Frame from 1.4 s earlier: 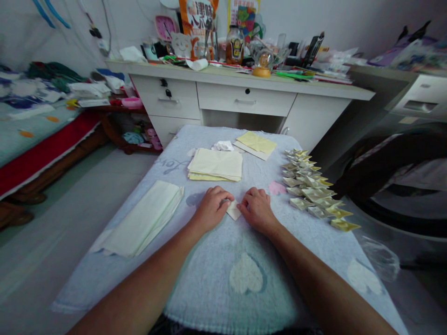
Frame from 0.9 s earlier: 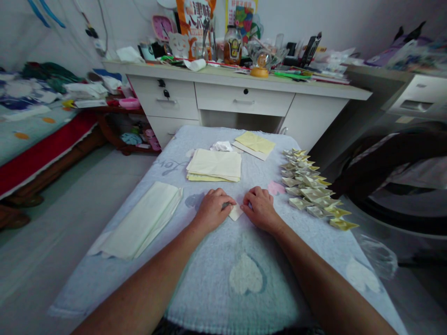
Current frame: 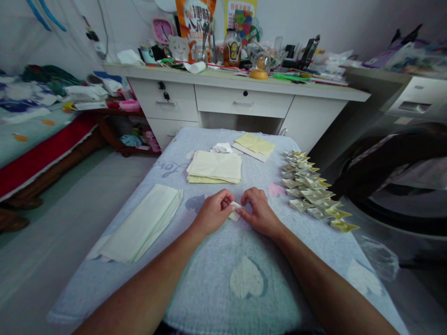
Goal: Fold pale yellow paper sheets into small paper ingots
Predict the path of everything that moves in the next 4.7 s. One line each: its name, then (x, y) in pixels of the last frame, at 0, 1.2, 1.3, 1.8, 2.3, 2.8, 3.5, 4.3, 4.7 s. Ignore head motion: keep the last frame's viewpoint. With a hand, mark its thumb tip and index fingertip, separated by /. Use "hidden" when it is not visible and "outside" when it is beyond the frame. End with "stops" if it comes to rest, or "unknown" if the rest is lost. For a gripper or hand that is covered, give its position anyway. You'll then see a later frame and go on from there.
small folded pale yellow paper: (235, 211) (239, 201) (240, 202) (237, 209) (235, 209) stops
left hand: (235, 206)/(234, 204) (238, 206)/(234, 204) (238, 207)/(233, 206) (229, 211)/(233, 212) (230, 215)/(233, 215) (231, 212)/(230, 214) (228, 208)/(228, 211) (228, 208)/(226, 209) (232, 207)/(228, 206)
right hand: (237, 209)/(241, 205) (236, 209)/(240, 207) (237, 207)/(241, 209) (245, 211)/(239, 209) (240, 214)/(237, 215) (238, 212)/(239, 213) (239, 206)/(241, 209) stops

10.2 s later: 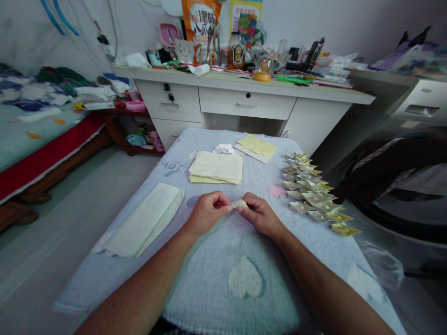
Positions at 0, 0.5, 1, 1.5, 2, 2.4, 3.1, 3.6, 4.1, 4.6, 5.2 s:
left hand: (232, 208)/(228, 208) (233, 208)/(226, 202) (237, 209)/(235, 207) (235, 207)/(233, 206) (237, 209)/(233, 209) (235, 207)/(231, 207) (232, 201)/(228, 201) (233, 202)/(228, 201) (235, 208)/(236, 204) stops
right hand: (238, 208)/(240, 214) (236, 209)/(238, 215) (232, 213)/(234, 219) (235, 210)/(241, 218) (233, 213)/(237, 218) (238, 207)/(244, 216) (234, 210)/(239, 215) (233, 210)/(240, 215) (237, 205)/(242, 212) (237, 206)/(241, 210) (239, 208)/(242, 202)

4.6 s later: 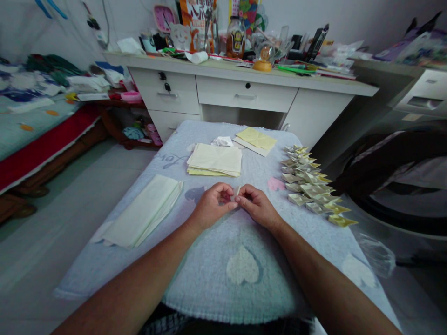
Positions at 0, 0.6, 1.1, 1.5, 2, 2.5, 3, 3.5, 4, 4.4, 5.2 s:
small folded pale yellow paper: (237, 195) (236, 194) (233, 195) (233, 194) (234, 196) (234, 199) (235, 203) (234, 203) stops
left hand: (238, 204)/(232, 197) (237, 203)/(232, 194) (236, 197)/(231, 195) (232, 193)/(230, 190) (239, 204)/(232, 197) (240, 207)/(230, 203) (240, 212)/(231, 203) (233, 200)/(232, 199) (229, 202)/(233, 201) (228, 205)/(231, 205) (228, 205)/(230, 209)
right hand: (236, 198)/(239, 202) (237, 199)/(240, 194) (237, 197)/(236, 195) (240, 203)/(232, 196) (235, 198)/(238, 199) (235, 200)/(240, 206) (236, 199)/(240, 205) (237, 202)/(235, 197) (235, 205)/(235, 202) (235, 206)/(232, 205) (232, 207)/(231, 207)

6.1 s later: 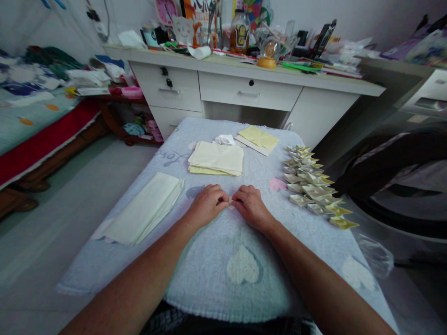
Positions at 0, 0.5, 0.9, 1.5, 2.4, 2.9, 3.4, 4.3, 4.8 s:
right hand: (232, 203)/(232, 204) (233, 201)/(234, 203) (233, 200)/(236, 204) (236, 202)/(237, 203) (233, 199)/(237, 202) (235, 202)/(233, 199) (236, 201)/(236, 198) (234, 200)/(237, 210) (234, 199)/(239, 211)

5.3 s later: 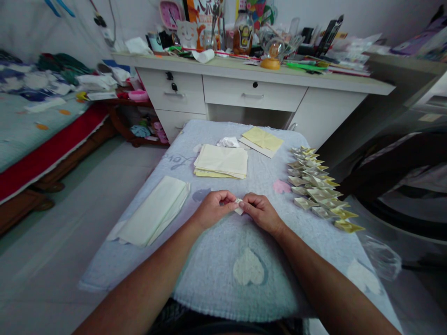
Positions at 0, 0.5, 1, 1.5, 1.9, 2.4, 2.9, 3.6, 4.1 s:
right hand: (240, 202)/(245, 213) (240, 205)/(242, 212) (242, 203)/(243, 210) (240, 204)/(243, 210) (242, 203)/(246, 211) (239, 212)/(240, 213) (241, 206)/(241, 214) stops

